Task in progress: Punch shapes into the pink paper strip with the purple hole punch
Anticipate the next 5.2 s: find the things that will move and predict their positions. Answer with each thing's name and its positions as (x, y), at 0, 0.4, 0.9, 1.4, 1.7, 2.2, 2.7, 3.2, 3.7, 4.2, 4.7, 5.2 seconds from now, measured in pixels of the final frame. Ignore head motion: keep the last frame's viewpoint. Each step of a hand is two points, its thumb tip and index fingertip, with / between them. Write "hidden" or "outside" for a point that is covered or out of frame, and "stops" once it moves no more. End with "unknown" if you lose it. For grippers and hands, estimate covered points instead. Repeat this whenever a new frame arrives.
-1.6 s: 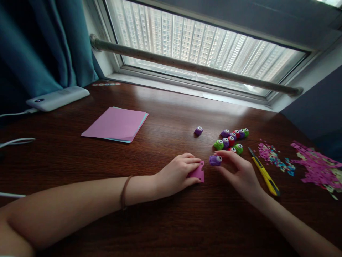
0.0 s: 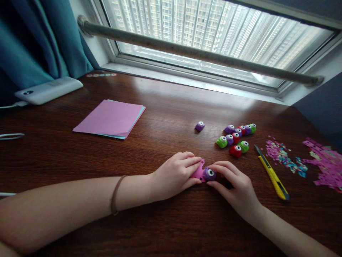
small pink punched paper strip: (198, 171) (198, 170) (198, 170) (199, 171) (199, 172) (199, 172) (198, 170) (192, 160) (192, 161) (198, 173) (200, 172) (199, 169)
purple hole punch: (209, 174) (207, 174) (207, 173) (205, 173) (205, 173) (205, 173) (205, 174) (207, 176) (209, 175) (205, 174) (221, 158) (225, 153)
left hand: (201, 181)/(206, 163) (198, 178)/(207, 166) (200, 178)/(207, 167) (200, 179)/(207, 166) (201, 180)/(207, 166) (201, 180)/(207, 167) (201, 179)/(207, 163) (200, 184)/(211, 173) (200, 185)/(211, 172) (198, 181)/(209, 161) (197, 182)/(207, 163) (196, 178)/(204, 160)
right hand: (211, 181)/(209, 170) (213, 180)/(208, 169) (211, 180)/(209, 169) (212, 180)/(208, 168) (212, 180)/(208, 168) (211, 180)/(208, 168) (213, 182)/(210, 167) (213, 187)/(207, 182) (216, 184)/(205, 181) (213, 182)/(208, 164) (222, 163)/(222, 156) (214, 172)/(211, 172)

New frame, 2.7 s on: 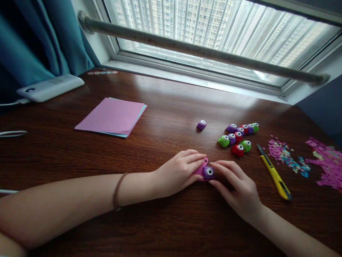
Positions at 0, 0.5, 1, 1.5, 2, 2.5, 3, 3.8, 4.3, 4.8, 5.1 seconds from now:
small pink punched paper strip: (200, 168) (194, 159) (194, 159) (200, 171) (202, 171) (201, 168) (200, 162) (199, 157) (197, 150) (199, 154) (204, 169)
purple hole punch: (208, 173) (210, 175) (211, 174) (208, 173) (223, 157) (227, 152) stops
left hand: (204, 178)/(209, 162) (202, 183)/(213, 172) (202, 183)/(214, 171) (200, 180)/(212, 159) (199, 180)/(209, 162) (198, 176)/(206, 159) (198, 171)/(202, 151) (196, 161)/(202, 156) (200, 157)/(198, 157) (203, 162)/(198, 159) (210, 178)/(202, 173)
right hand: (215, 181)/(212, 166) (215, 186)/(209, 180) (219, 183)/(207, 180) (215, 180)/(210, 162) (224, 162)/(224, 155) (216, 171)/(213, 171) (210, 173)/(208, 175) (211, 174)/(211, 177) (215, 170)/(213, 174) (286, 149)/(286, 152) (216, 173)/(212, 159)

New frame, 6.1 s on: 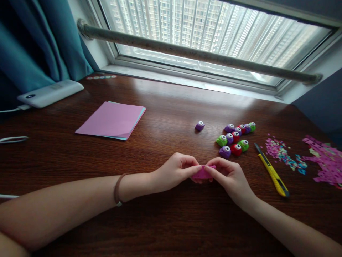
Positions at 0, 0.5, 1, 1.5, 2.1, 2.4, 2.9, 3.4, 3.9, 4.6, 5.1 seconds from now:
small pink punched paper strip: (203, 173) (203, 174) (201, 176) (201, 172) (195, 151) (190, 146) (193, 154) (195, 157) (193, 153) (196, 162) (195, 164)
purple hole punch: (200, 126) (200, 126) (200, 126) (200, 126) (200, 126) (198, 127) (200, 173) outside (210, 167) (206, 166) (205, 166)
left hand: (205, 169)/(204, 177) (203, 171)/(202, 173) (202, 172)/(198, 174) (205, 169)/(204, 170) (196, 152)/(194, 153) (192, 148)/(188, 147) (196, 154)/(190, 156) (199, 158)/(192, 159) (196, 154)/(193, 155) (200, 163)/(192, 162) (199, 165)/(190, 164)
right hand: (205, 169)/(206, 171) (202, 173)/(202, 173) (202, 172)/(201, 176) (210, 175)/(205, 176) (217, 145)/(212, 135) (198, 128)/(198, 117) (211, 156)/(211, 157) outside (208, 176)/(208, 163) (206, 173)/(206, 161) (208, 172)/(205, 162)

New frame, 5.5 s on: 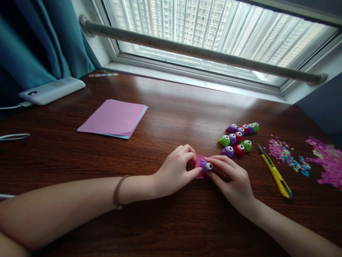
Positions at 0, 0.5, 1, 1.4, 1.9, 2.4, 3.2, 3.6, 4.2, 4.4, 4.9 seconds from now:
small pink punched paper strip: (199, 167) (200, 170) (200, 172) (199, 171) (199, 170) (199, 168) (200, 164) (199, 163) (201, 165) (204, 176) (199, 171)
left hand: (202, 168)/(195, 170) (197, 166)/(193, 172) (197, 170)/(194, 173) (196, 169)/(193, 175) (197, 171)/(194, 171) (199, 177)/(209, 162) (200, 180)/(204, 171) (198, 182)/(198, 178) (201, 178)/(206, 167) (202, 178)/(206, 165) (205, 180)/(200, 164)
right hand: (210, 170)/(206, 162) (211, 171)/(204, 163) (209, 175)/(203, 164) (208, 175)/(204, 163) (209, 174)/(203, 165) (210, 181)/(204, 172) (211, 179)/(206, 180) (212, 179)/(209, 184) (213, 179)/(204, 174) (214, 178)/(205, 171) (210, 176)/(205, 161)

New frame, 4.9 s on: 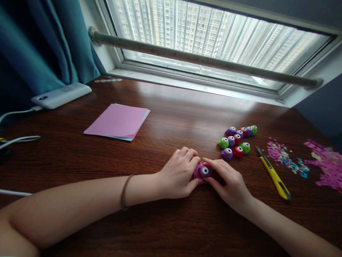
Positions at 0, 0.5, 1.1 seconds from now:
purple hole punch: (204, 171) (212, 161) (216, 152)
left hand: (205, 180)/(200, 165) (199, 179)/(199, 165) (197, 174)/(202, 169)
right hand: (210, 176)/(204, 162) (215, 166)/(211, 155) (219, 161)/(215, 150)

